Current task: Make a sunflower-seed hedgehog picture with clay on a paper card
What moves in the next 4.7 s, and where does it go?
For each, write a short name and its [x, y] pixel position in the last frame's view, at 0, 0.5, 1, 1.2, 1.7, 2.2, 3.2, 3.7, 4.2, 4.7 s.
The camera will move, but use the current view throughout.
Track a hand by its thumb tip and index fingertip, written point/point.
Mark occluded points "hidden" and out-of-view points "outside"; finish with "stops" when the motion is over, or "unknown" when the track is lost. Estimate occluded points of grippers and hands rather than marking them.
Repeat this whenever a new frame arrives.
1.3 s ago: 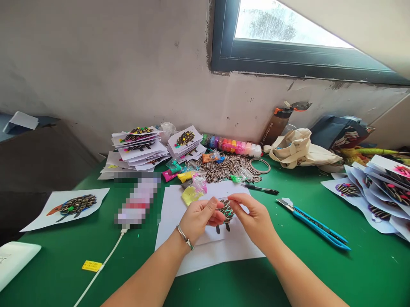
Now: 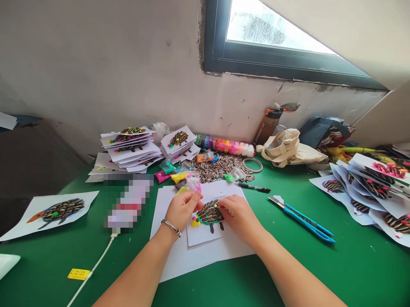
clear bag of pink clay: [195, 183] [195, 183] [195, 183] [195, 183] [195, 183] [195, 183] [195, 183] [195, 183] [192, 186] [206, 189]
left hand: [203, 191]/[204, 200] [203, 193]/[204, 200] [202, 194]/[204, 200] [202, 195]/[203, 201] [203, 197]/[204, 202] [203, 197]/[204, 203] [204, 197]/[205, 204] [184, 188]/[187, 183] [184, 194]/[187, 183] [196, 190]/[192, 179]
right hand: [223, 207]/[217, 209] [227, 211]/[216, 211] [226, 210]/[217, 212] [226, 210]/[217, 210] [228, 213]/[218, 216] [229, 213]/[218, 214] [231, 208]/[222, 210] [226, 197]/[218, 195] [196, 176]/[188, 169] [216, 180]/[214, 179]

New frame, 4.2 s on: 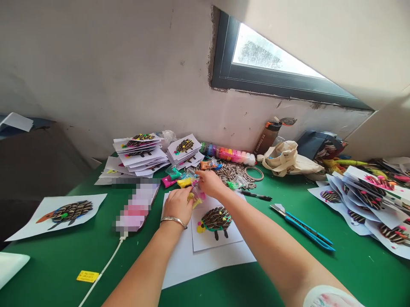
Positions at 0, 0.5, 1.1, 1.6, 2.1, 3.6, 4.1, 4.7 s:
clear bag of pink clay: [199, 191] [216, 193] [218, 214] [216, 218] [216, 220] [213, 213] [202, 205] [201, 204]
left hand: [191, 198]/[193, 188] [205, 194]/[199, 184] [217, 207]/[215, 208] [218, 210]/[216, 213] [219, 211]/[218, 216] [211, 200]/[209, 205] [203, 194]/[201, 198] [201, 194]/[199, 198]
right hand: [202, 181]/[194, 175] [223, 186]/[220, 184] [227, 209]/[219, 208] [220, 222]/[214, 204] [224, 216]/[218, 216] [227, 203]/[223, 202] [236, 194]/[235, 204] [240, 192]/[241, 198]

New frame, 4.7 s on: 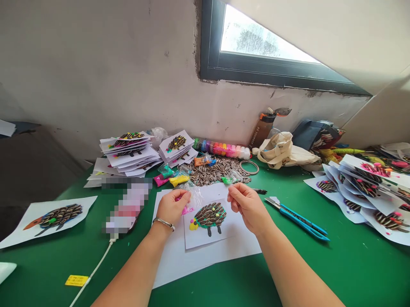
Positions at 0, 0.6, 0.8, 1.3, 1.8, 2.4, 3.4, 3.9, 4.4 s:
small pink clay ball: hidden [224, 196] [224, 194] [221, 197] [218, 201] [219, 204] [214, 211] [214, 211] [210, 214]
right hand: [230, 188]/[232, 194] [226, 191]/[224, 197] [225, 194]/[223, 191] [224, 197]/[220, 195] [221, 201]/[218, 204] [222, 205]/[219, 208] [218, 212]/[213, 213] [218, 212]/[214, 214] [216, 215]/[210, 217]

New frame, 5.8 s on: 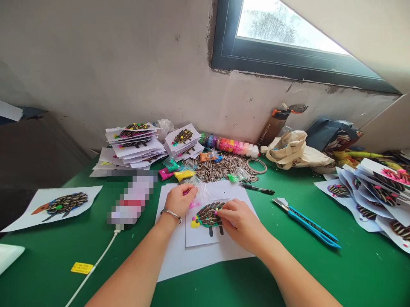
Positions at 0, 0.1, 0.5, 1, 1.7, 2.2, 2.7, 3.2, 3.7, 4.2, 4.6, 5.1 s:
left hand: [197, 188]/[197, 192] [197, 188]/[197, 192] [198, 187]/[198, 193] [198, 188]/[198, 193] [199, 190]/[199, 194] [205, 199]/[208, 194] [211, 213]/[214, 217] [210, 215]/[211, 221] stops
right hand: [225, 216]/[215, 219] [225, 217]/[214, 219] [224, 217]/[214, 220] [223, 217]/[214, 219] [221, 217]/[212, 220] [221, 218]/[214, 222] [224, 213]/[214, 213] [218, 210]/[212, 214] [225, 206]/[220, 208] [220, 206]/[217, 212] [224, 208]/[215, 206] [224, 212]/[211, 208]

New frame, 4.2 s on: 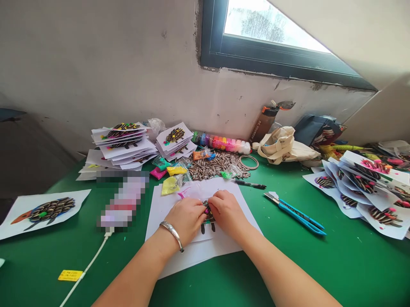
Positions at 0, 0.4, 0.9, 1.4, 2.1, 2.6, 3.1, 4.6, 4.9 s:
hedgehog picture card: [206, 217] [206, 217] [206, 217] [206, 217] [204, 216] [206, 216] [219, 207] [167, 129] [173, 111]
clear bag of pink clay: [189, 191] [189, 191] [189, 191] [189, 191] [189, 191] [192, 190] [197, 187] [156, 186] [157, 185]
left hand: [204, 212]/[204, 219] [204, 212]/[206, 217] [204, 213]/[205, 218] [204, 213]/[205, 218] [190, 198]/[194, 200] [190, 197]/[192, 199] [195, 192]/[196, 195] [168, 176]/[173, 179] [175, 180]/[178, 183]
right hand: [213, 203]/[211, 209] [217, 205]/[208, 204] [217, 209]/[205, 205] [219, 207]/[207, 204] [229, 201]/[219, 196] [223, 199]/[218, 200] [233, 188]/[232, 188] [177, 125]/[178, 121] [180, 115]/[178, 110]

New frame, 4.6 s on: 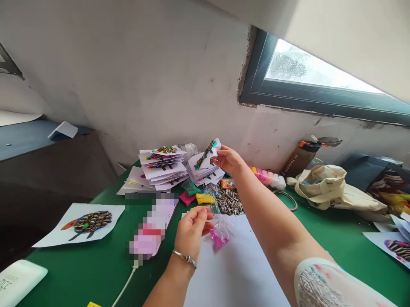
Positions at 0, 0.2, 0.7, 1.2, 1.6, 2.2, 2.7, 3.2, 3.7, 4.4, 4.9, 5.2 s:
hedgehog picture card: [208, 156] [215, 140] [204, 158] stops
clear bag of pink clay: [220, 234] [220, 233] [221, 233] [221, 234] [221, 225] [223, 224] [222, 227] [222, 216] [220, 209] stops
clear bag of pale yellow clay: [198, 211] [198, 211] [198, 211] [198, 211] [198, 211] [198, 211] [202, 206] [203, 199] [203, 198] [206, 201] stops
large white paper sheets: [236, 271] [236, 271] [236, 271] [236, 271] [236, 271] [236, 271] [249, 294] hidden hidden [256, 286] [262, 275] [263, 270]
left hand: [208, 207]/[209, 209] [214, 213]/[214, 215] [217, 216]/[217, 218] [211, 212]/[211, 211] [220, 228]/[220, 217] [220, 231]/[221, 219] [227, 237]/[224, 219] [222, 221]/[221, 205] [217, 217]/[217, 204] [237, 245]/[238, 229] [235, 243]/[235, 227] [230, 231]/[227, 221]
right hand: [217, 152]/[217, 148] [220, 143]/[219, 139] [217, 158]/[216, 153] [238, 197]/[233, 190] [230, 235]/[221, 224] outside/[232, 257] outside/[238, 266] unknown

